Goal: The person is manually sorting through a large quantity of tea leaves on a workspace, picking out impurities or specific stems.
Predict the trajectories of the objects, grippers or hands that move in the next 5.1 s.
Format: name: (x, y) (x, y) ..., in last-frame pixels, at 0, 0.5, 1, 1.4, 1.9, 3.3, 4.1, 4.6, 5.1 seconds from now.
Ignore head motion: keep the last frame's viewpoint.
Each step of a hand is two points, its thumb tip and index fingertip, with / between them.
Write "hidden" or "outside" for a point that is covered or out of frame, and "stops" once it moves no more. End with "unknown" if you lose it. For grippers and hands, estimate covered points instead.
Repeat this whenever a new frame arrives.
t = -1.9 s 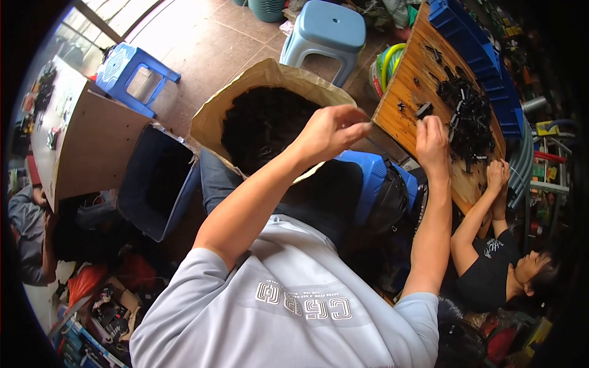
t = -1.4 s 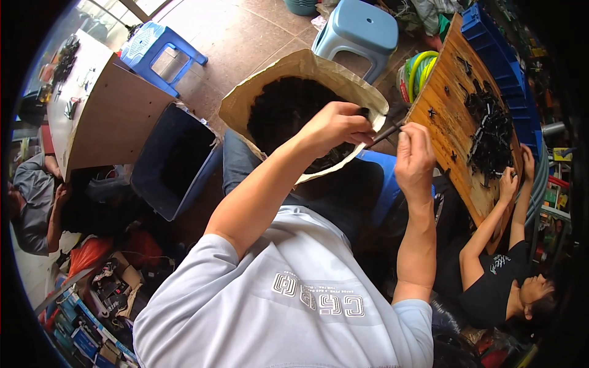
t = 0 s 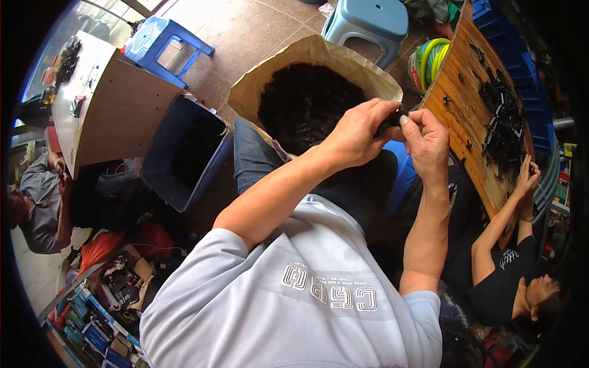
small black plastic piece: (393, 120) (394, 116) (382, 120) (374, 97) (352, 117) (375, 118) (347, 116) hidden hidden
small black plastic piece: hidden hidden hidden hidden hidden hidden (484, 136) (488, 119) (399, 117)
left hand: (394, 126)/(397, 105) (387, 114)/(392, 113) (396, 127)/(398, 121) (360, 95)/(368, 94) (360, 95)/(369, 106) (370, 121)/(375, 113) (357, 103)/(354, 103) (358, 100)/(363, 103) (397, 132)/(390, 107)
right hand: (400, 120)/(400, 122) (402, 138)/(410, 113) (404, 126)/(401, 118) (388, 108)/(394, 97) (372, 119)/(373, 116) (377, 123)/(376, 120) (486, 142)/(492, 128) (487, 127)/(488, 113) (404, 126)/(396, 106)

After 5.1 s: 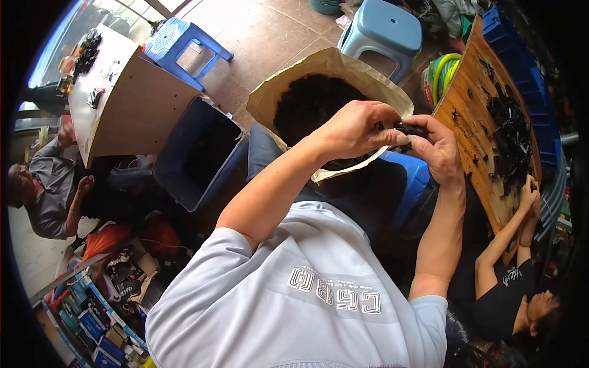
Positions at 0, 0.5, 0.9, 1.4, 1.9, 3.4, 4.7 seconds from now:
small black plastic piece: (408, 130) (409, 144) (404, 138) (394, 139) (387, 124) (383, 141) (382, 144)
left hand: (404, 144)/(399, 120) (400, 146)/(386, 144) (398, 146)/(383, 141) (391, 151)/(386, 144) (384, 127)/(389, 123) (385, 142)/(388, 137) (390, 157)/(384, 139)
right hand: (412, 139)/(405, 120) (420, 145)/(415, 121) (408, 141)/(403, 146) (400, 146)/(399, 150) (396, 146)/(400, 140) (398, 145)/(392, 137) (406, 126)/(399, 128)

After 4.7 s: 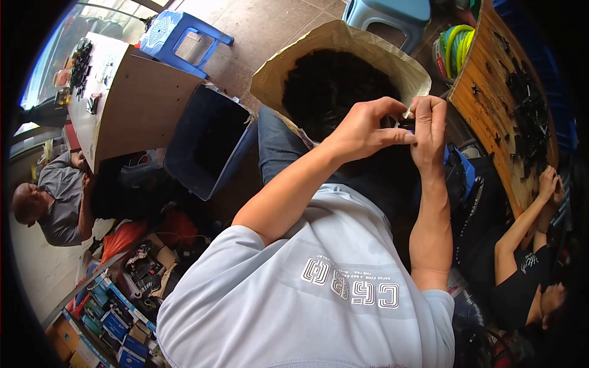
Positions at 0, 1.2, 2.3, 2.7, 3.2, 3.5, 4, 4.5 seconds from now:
small black plastic piece: (401, 121) (409, 119) (419, 125) (368, 77) hidden hidden hidden hidden
small black plastic piece: hidden hidden hidden hidden (513, 138) (514, 161) (492, 158) (489, 80)
left hand: (411, 136)/(403, 116) (405, 122)/(404, 116) (419, 136)/(425, 123) (369, 86)/(375, 75) (376, 81)/(371, 85) (389, 94)/(389, 99) (378, 100)/(378, 105) (372, 101)/(375, 103)
right hand: (426, 102)/(418, 103) (414, 122)/(410, 111) (424, 135)/(423, 135) (520, 137)/(524, 136) (516, 140)/(518, 124) (523, 155)/(518, 150) (502, 151)/(492, 140) (496, 78)/(489, 71)

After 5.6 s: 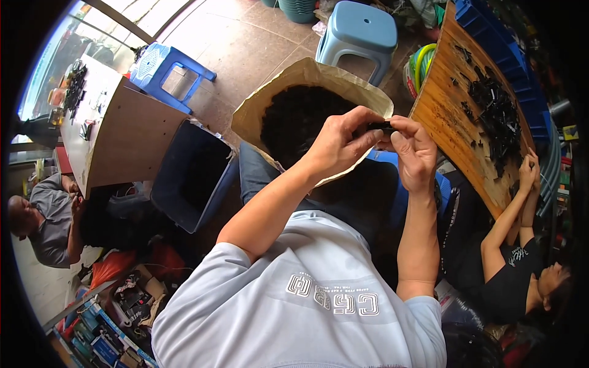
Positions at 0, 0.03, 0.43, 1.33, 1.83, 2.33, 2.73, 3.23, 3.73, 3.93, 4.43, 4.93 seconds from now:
small black plastic piece: (379, 127) (380, 128) (386, 133) (390, 141) (328, 108) hidden hidden hidden hidden hidden hidden hidden
small black plastic piece: hidden hidden hidden hidden (489, 123) (451, 133) (397, 127) (400, 131) (394, 132) (390, 135) (400, 145) (365, 115)
left hand: (384, 138)/(384, 122) (384, 139)/(384, 124) (382, 138)/(377, 137) (391, 152)/(396, 138) (326, 113)/(335, 106) (411, 138)/(412, 113) (409, 139)/(406, 121) (404, 135)/(400, 130) (389, 130)/(389, 131) (387, 140)/(389, 134) (399, 155)/(402, 141) (364, 124)/(369, 113)
right hand: (398, 131)/(393, 122) (397, 133)/(394, 123) (392, 135)/(389, 126) (394, 148)/(391, 144) (484, 124)/(489, 113) (465, 127)/(462, 129) (420, 127)/(412, 120) (412, 135)/(405, 123) (403, 137)/(399, 131) (394, 143)/(392, 140) (404, 152)/(401, 152) (472, 133)/(473, 133)

